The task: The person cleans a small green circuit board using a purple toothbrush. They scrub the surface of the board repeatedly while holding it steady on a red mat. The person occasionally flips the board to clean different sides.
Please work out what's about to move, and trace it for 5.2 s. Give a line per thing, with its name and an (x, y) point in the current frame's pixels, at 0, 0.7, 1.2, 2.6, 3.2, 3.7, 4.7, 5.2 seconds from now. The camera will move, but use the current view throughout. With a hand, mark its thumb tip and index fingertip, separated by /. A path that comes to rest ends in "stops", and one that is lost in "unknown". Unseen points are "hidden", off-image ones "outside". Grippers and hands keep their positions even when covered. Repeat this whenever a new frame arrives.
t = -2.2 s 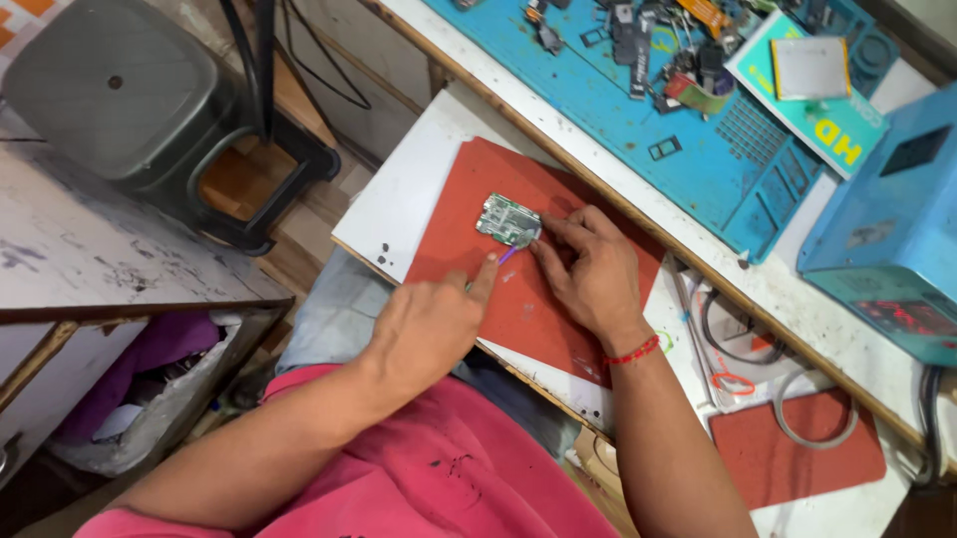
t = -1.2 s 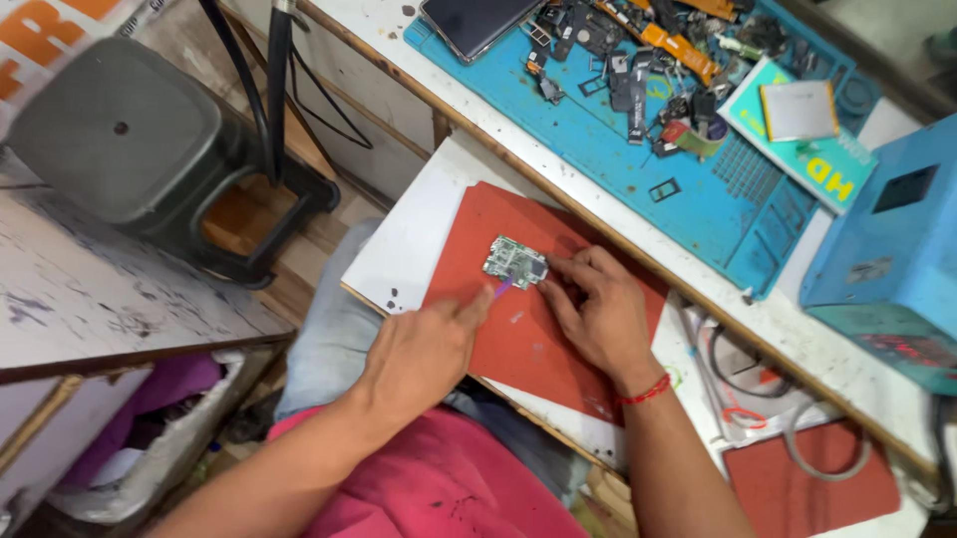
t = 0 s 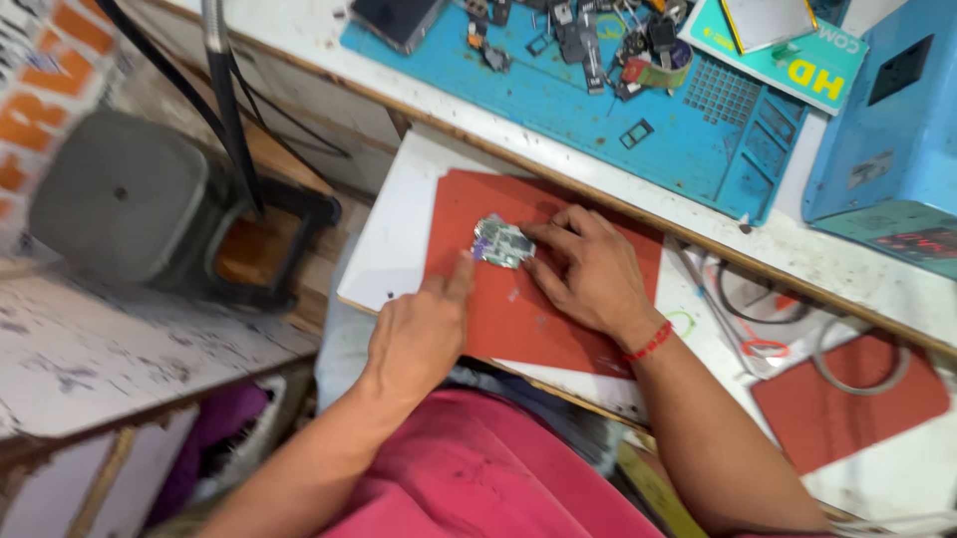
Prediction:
purple toothbrush: (465, 269) (446, 262) (470, 259) (467, 279) (470, 275) (484, 277) (467, 269) (470, 270)
left hand: (459, 300)/(463, 262) (452, 293)/(448, 258) (464, 286)/(462, 252) (458, 322)/(461, 257) (453, 307)/(470, 248) (459, 306)/(477, 244) (442, 299)/(461, 239) (442, 302)/(463, 240)

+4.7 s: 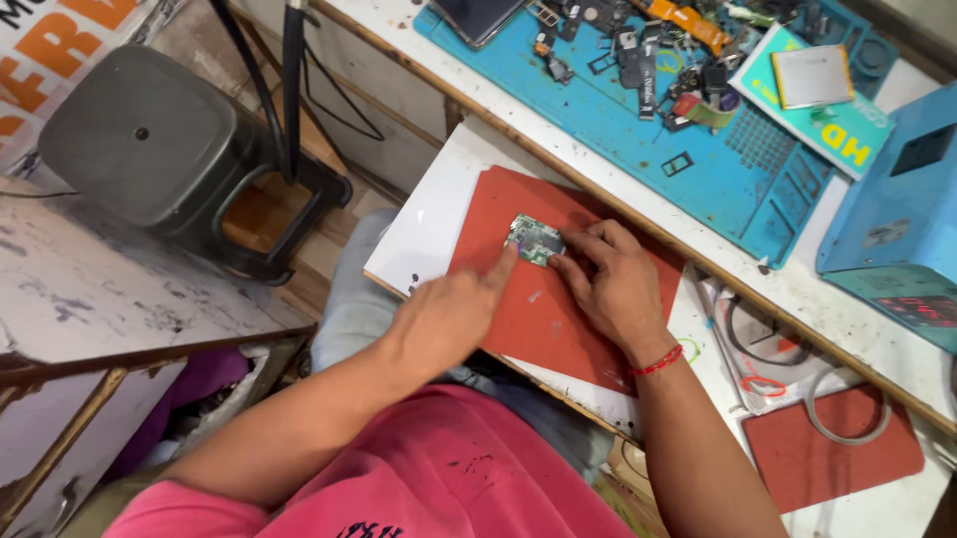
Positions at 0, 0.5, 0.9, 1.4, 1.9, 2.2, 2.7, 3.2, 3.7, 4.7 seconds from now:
purple toothbrush: (498, 265) (501, 266) (508, 293) (497, 270) (481, 280) (477, 299) (490, 264) (503, 296) (509, 276) (479, 275)
left hand: (471, 291)/(495, 236) (470, 294)/(497, 237) (476, 333)/(510, 283) (469, 314)/(487, 263) (456, 324)/(472, 279) (443, 341)/(467, 290) (464, 312)/(481, 260) (471, 331)/(494, 283) (483, 317)/(500, 272) (451, 312)/(470, 268)
right hand: (557, 261)/(566, 235) (554, 261)/(564, 231) (551, 267)/(540, 231) (541, 265)/(554, 222) (542, 279)/(549, 236) (540, 273)/(552, 235) (556, 271)/(557, 239) (557, 266)/(558, 231) (553, 270)/(558, 238) (551, 262)/(554, 231)

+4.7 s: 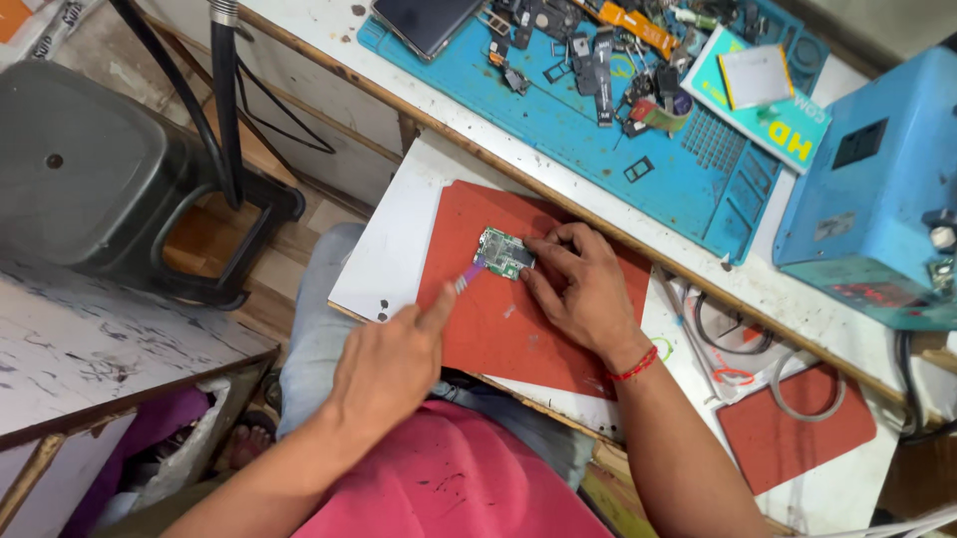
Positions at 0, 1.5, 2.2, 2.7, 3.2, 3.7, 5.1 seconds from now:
purple toothbrush: (455, 290) (452, 268) (448, 265) (450, 270) (469, 266) (453, 274) (436, 275)
left hand: (427, 330)/(445, 283) (427, 323)/(448, 278) (426, 318)/(443, 279) (422, 321)/(440, 280) (433, 323)/(454, 277) (429, 328)/(447, 289) (427, 291)/(452, 277)
right hand: (526, 273)/(528, 242) (529, 274)/(529, 241) (529, 278)/(529, 247) (533, 278)/(532, 245) (532, 281)/(531, 249) (530, 279)/(529, 247) (506, 298)/(495, 282)

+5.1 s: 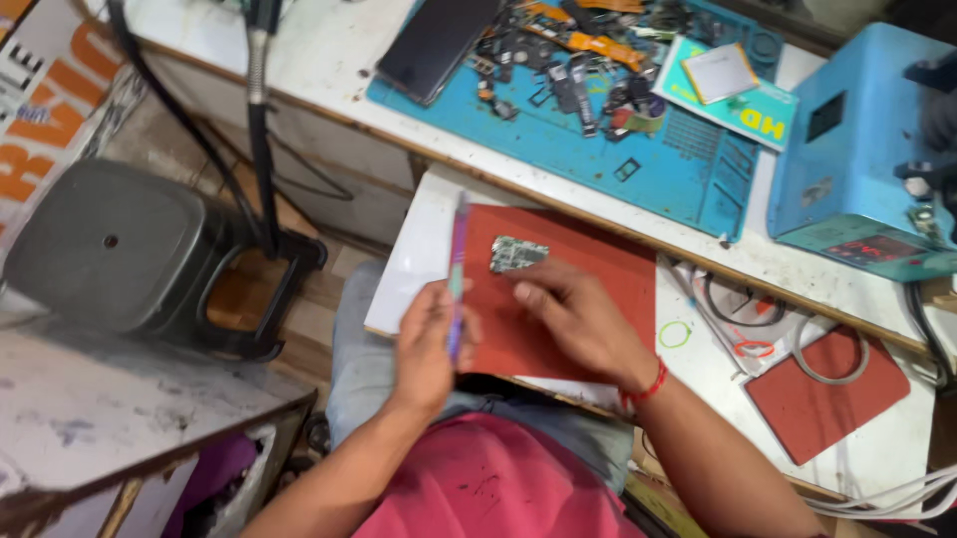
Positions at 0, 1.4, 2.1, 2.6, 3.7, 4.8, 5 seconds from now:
purple toothbrush: (456, 281) (524, 299) (529, 290) (537, 296) (551, 281) (526, 298) (513, 299)
left hand: (450, 296)/(471, 281) (497, 287)/(489, 206) (502, 289)/(488, 205) (503, 289)/(478, 250) (498, 295)/(476, 262) (491, 295)/(472, 258) (490, 293)/(474, 255)
right hand: (522, 290)/(511, 278) (556, 312)/(524, 270) (550, 319)/(526, 269) (551, 333)/(528, 282) (564, 318)/(542, 273) (549, 324)/(524, 274) (537, 325)/(511, 273)

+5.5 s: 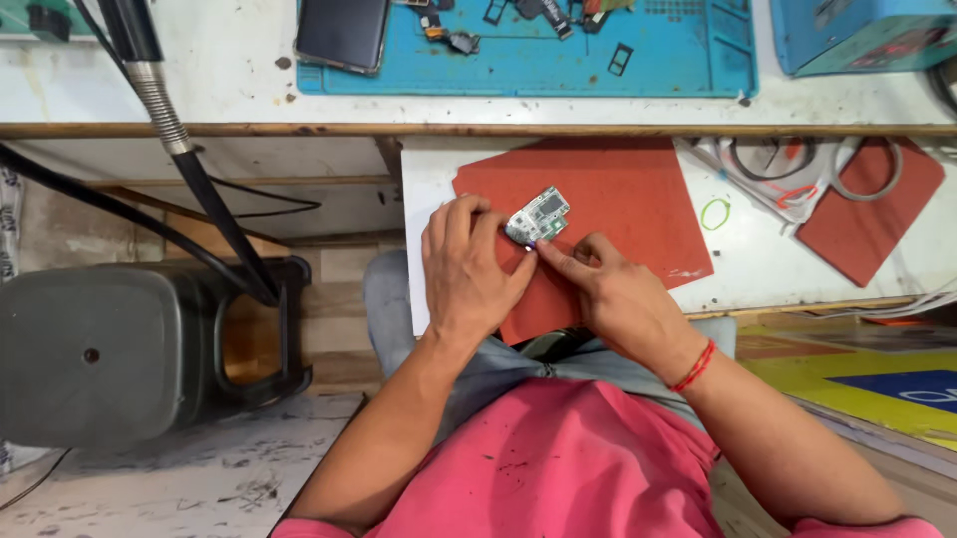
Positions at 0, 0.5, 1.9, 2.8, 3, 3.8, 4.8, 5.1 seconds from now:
purple toothbrush: (555, 257) (566, 246) (569, 245) (576, 254) (558, 247) (566, 257) (585, 212) (586, 239)
right hand: (592, 267)/(550, 227) (595, 263)/(548, 229) (603, 248)/(558, 215) (610, 268)/(556, 230) (599, 273)/(552, 227) (608, 274)/(560, 233) (611, 244)/(567, 203) (611, 264)/(565, 228)

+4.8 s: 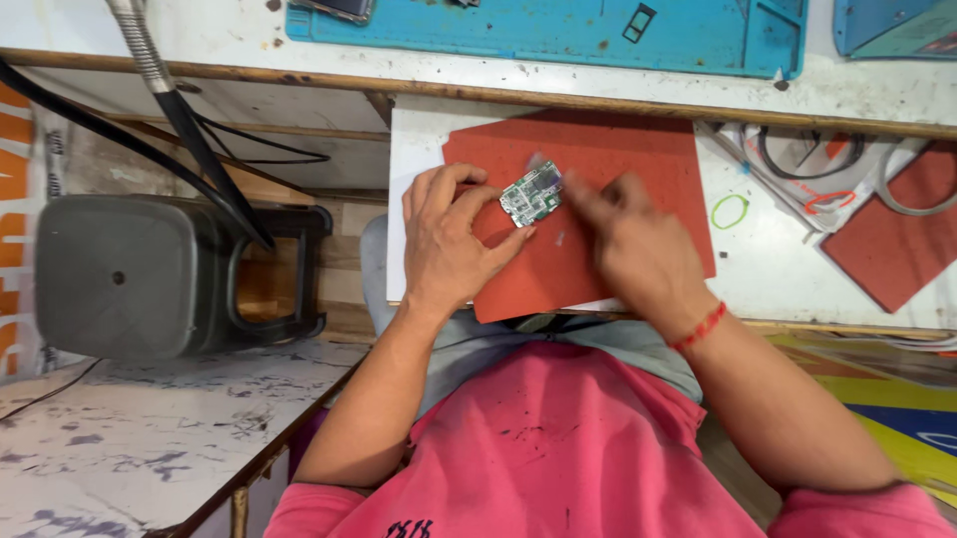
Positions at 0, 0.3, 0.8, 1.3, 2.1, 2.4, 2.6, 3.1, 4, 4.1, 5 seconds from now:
purple toothbrush: (580, 196) (577, 225) (572, 248) (569, 226) (581, 202) (577, 217) (581, 208) (562, 238) (596, 204) (565, 237) (589, 209)
right hand: (604, 234)/(562, 185) (600, 255)/(555, 212) (599, 265)/(550, 217) (605, 242)/(563, 199) (598, 233)/(561, 190) (597, 247)/(557, 205) (597, 250)/(558, 208) (592, 254)/(550, 213) (607, 232)/(576, 188) (593, 257)/(554, 213) (597, 245)/(563, 201)

